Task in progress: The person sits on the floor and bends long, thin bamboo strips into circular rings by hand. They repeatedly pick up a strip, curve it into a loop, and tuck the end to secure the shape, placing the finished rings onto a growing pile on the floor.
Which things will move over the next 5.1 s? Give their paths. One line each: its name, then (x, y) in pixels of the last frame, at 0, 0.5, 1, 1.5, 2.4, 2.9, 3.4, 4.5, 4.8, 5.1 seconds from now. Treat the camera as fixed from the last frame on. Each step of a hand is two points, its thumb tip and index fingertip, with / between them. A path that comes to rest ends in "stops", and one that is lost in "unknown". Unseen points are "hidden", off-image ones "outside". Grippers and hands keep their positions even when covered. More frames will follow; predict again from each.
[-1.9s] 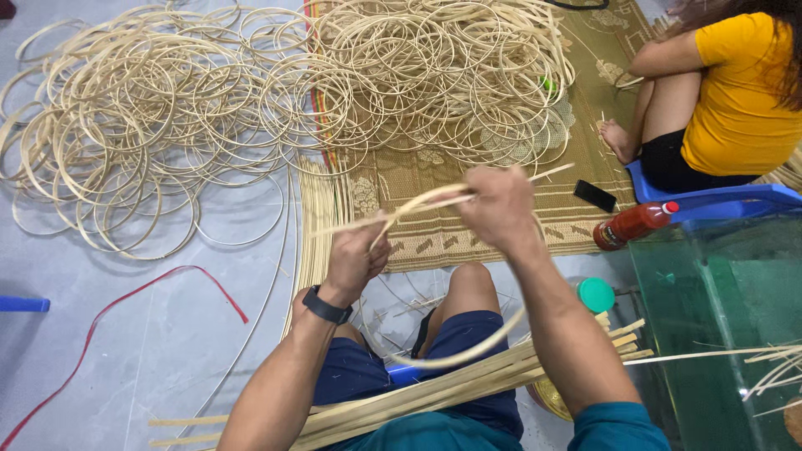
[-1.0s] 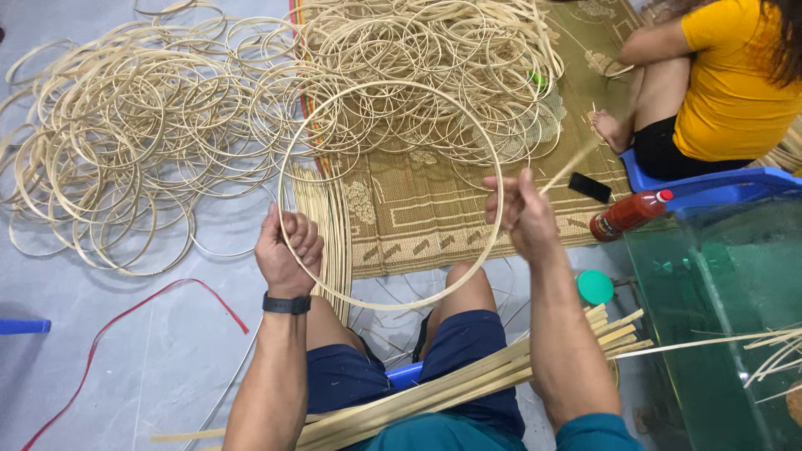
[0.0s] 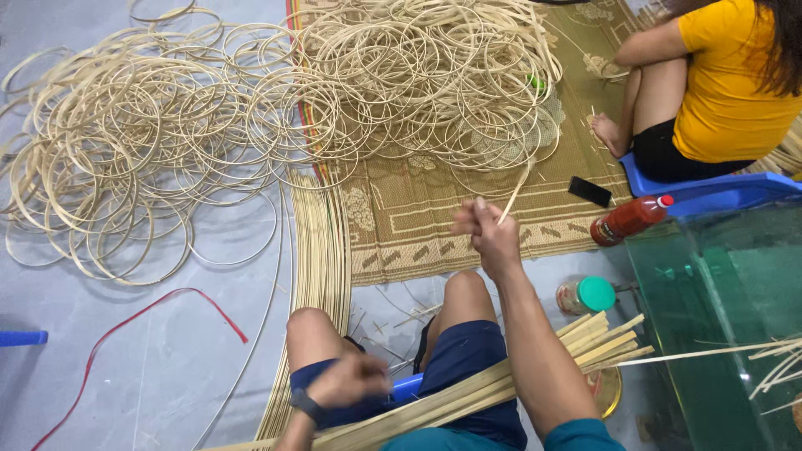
thin bamboo binding strip: (514, 197) (592, 211) (600, 213) (647, 244) (785, 302) (618, 179) (420, 327) (428, 278) (417, 279) (427, 286)
flat bamboo strip for a ring: hidden hidden (449, 330) (480, 310) (483, 316) (337, 336) (374, 310) (365, 308) (374, 298) (392, 287)
bundle of flat bamboo strips: (451, 398) (477, 388) (457, 376) (413, 372) stops
left hand: (384, 380)/(383, 366) (400, 428)/(402, 409) (379, 372)/(391, 364) (387, 361)/(393, 350) (175, 317)/(179, 318) (137, 281)/(140, 273) (372, 267)/(371, 282) (381, 289)/(384, 298) (382, 291)/(379, 305) (365, 280)/(370, 293)
right hand: (481, 202)/(466, 208) (521, 238)/(507, 245) (532, 249)/(515, 257) (603, 250)/(582, 239) (747, 253)/(801, 254) (475, 239)/(471, 226) (430, 285)/(389, 282) (403, 290)/(391, 256) (406, 292)/(399, 251) (462, 283)/(448, 293)

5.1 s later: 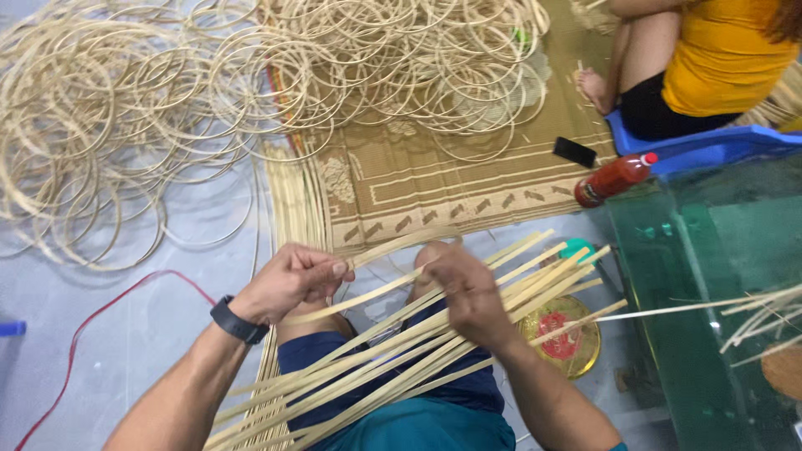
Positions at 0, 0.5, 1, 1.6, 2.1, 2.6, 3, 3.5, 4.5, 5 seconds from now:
thin bamboo binding strip: (401, 273) (383, 293) (418, 333) (445, 302) (392, 294) (391, 308) (362, 265) (344, 233) (349, 258) (377, 285)
left hand: (340, 268)/(348, 281) (347, 270)/(358, 282) (357, 272)/(362, 286) (365, 283)/(370, 293) (363, 279)/(368, 291) (366, 286)/(369, 297) (362, 286)/(371, 293) (365, 284)/(367, 299) (363, 278)/(368, 289) (367, 268)/(369, 287)
right hand: (436, 268)/(424, 279) (416, 321)/(431, 330) (489, 396)/(475, 390) (484, 299)/(473, 295) (403, 315)/(404, 328) (399, 319)/(404, 334) (361, 249)/(364, 249) (349, 265)/(352, 260) (375, 301)/(377, 296) (385, 317)/(384, 320)

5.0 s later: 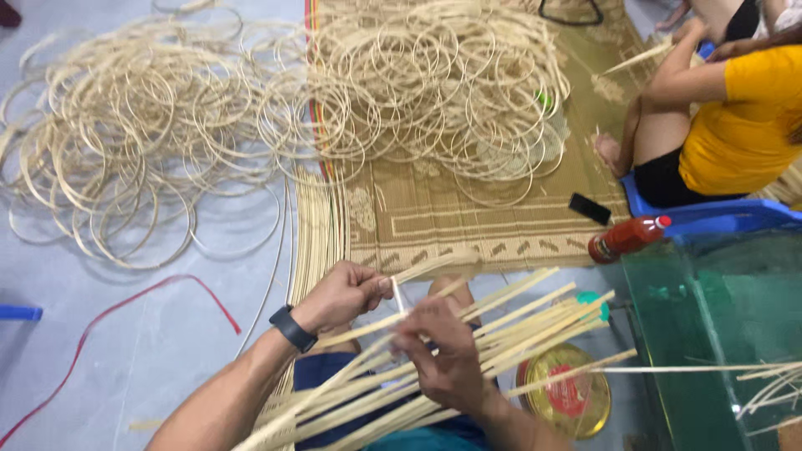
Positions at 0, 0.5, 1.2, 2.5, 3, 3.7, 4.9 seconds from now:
thin bamboo binding strip: (400, 301) (404, 236) (388, 325) (378, 262) hidden hidden (377, 281)
flat bamboo strip for a ring: (388, 291) (410, 292) (381, 232) (392, 249) (423, 248) (418, 358) (334, 231)
left hand: (389, 286)/(387, 303) (398, 305)/(402, 313) (372, 262)/(381, 262) (380, 272)/(374, 250) (381, 309)/(378, 300) (360, 293)/(357, 287) (359, 284)/(366, 281)
right hand: (407, 330)/(407, 332) (379, 242)/(373, 252) (402, 301)/(402, 304) (387, 268)/(368, 256) (383, 272)/(382, 272) (389, 287)/(384, 280) (388, 302)/(398, 290)

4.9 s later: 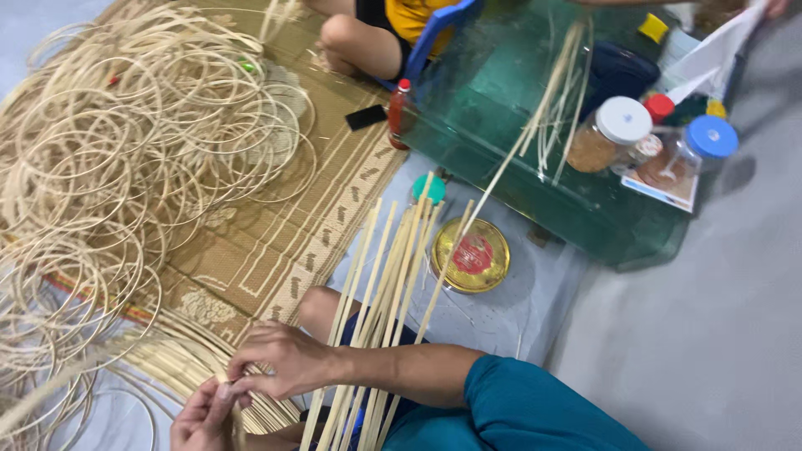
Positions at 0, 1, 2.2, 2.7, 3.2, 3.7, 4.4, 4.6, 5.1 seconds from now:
thin bamboo binding strip: (226, 377) hidden (256, 363) (238, 357) (240, 341) (263, 374) (237, 335) stops
flat bamboo strip for a ring: (125, 401) outside outside outside outside outside outside stops
left hand: (224, 389)/(230, 377) (250, 376)/(254, 362) (251, 370)/(256, 374) (254, 378)/(277, 372) (275, 373)/(292, 375) (244, 372)/(268, 369) (233, 346)/(256, 344) stops
right hand: (239, 391)/(236, 372) (254, 388)/(235, 377) (266, 385)/(272, 380) (254, 375)/(255, 378) (247, 363)/(255, 366) (251, 363)/(248, 371) (226, 337)/(233, 335) stops

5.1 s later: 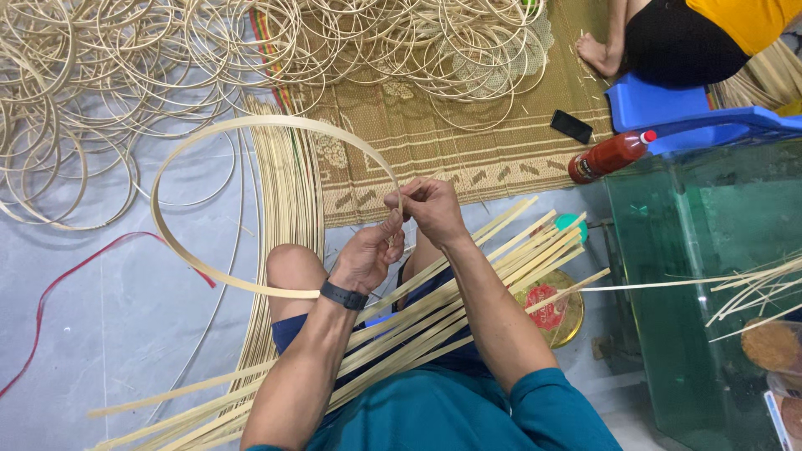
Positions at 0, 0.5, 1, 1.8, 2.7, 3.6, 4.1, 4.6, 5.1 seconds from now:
thin bamboo binding strip: (400, 207) (401, 209) (410, 206) (407, 226) (392, 235) (400, 236) (406, 235) (406, 230) hidden
flat bamboo strip for a ring: (276, 207) (277, 209) (282, 212) (276, 205) (273, 214) (275, 218) (278, 223) (278, 214) (287, 206)
left hand: (392, 217)/(401, 226) (394, 220)/(402, 225) (402, 223)/(404, 245) (395, 210)/(409, 227) (397, 205)/(400, 210) (398, 208)/(401, 215) (401, 215)/(404, 225) (400, 222)/(418, 231) (406, 227)/(413, 246)
right hand: (391, 198)/(396, 199) (390, 199)/(394, 199) (417, 180)/(419, 183) (412, 223)/(414, 218) (397, 238)/(398, 230) (403, 240)/(407, 238) (405, 237)/(416, 236) (415, 244)/(407, 225) (409, 235)/(401, 229)

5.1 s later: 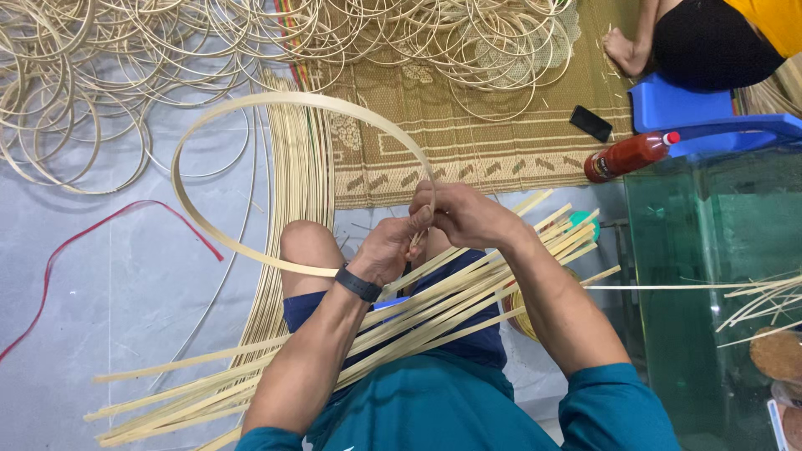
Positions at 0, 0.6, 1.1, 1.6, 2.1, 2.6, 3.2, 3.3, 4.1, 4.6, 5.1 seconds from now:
flat bamboo strip for a ring: (302, 184) (332, 102) (483, 160) (467, 147) (454, 175) (510, 226) (449, 273) (447, 274) (443, 285) (459, 253) (410, 165)
left hand: (420, 214)/(426, 233) (417, 200)/(415, 207) (377, 178)/(379, 173) (354, 174)/(355, 180) (369, 188)/(370, 188) (399, 206)/(401, 211) (387, 183)/(392, 218) (370, 166)/(395, 218) (361, 161)/(368, 223) (343, 159)/(366, 203) (268, 142)/(298, 169)
right hand: (424, 221)/(417, 215) (423, 198)/(422, 190) (395, 165)/(398, 167) (384, 179)/(386, 179) (377, 210)/(377, 203) (411, 162)/(416, 178) (394, 220)/(426, 190) (391, 221)/(424, 195) (377, 208)/(413, 208) (432, 146)/(478, 165) (543, 117)/(508, 131)

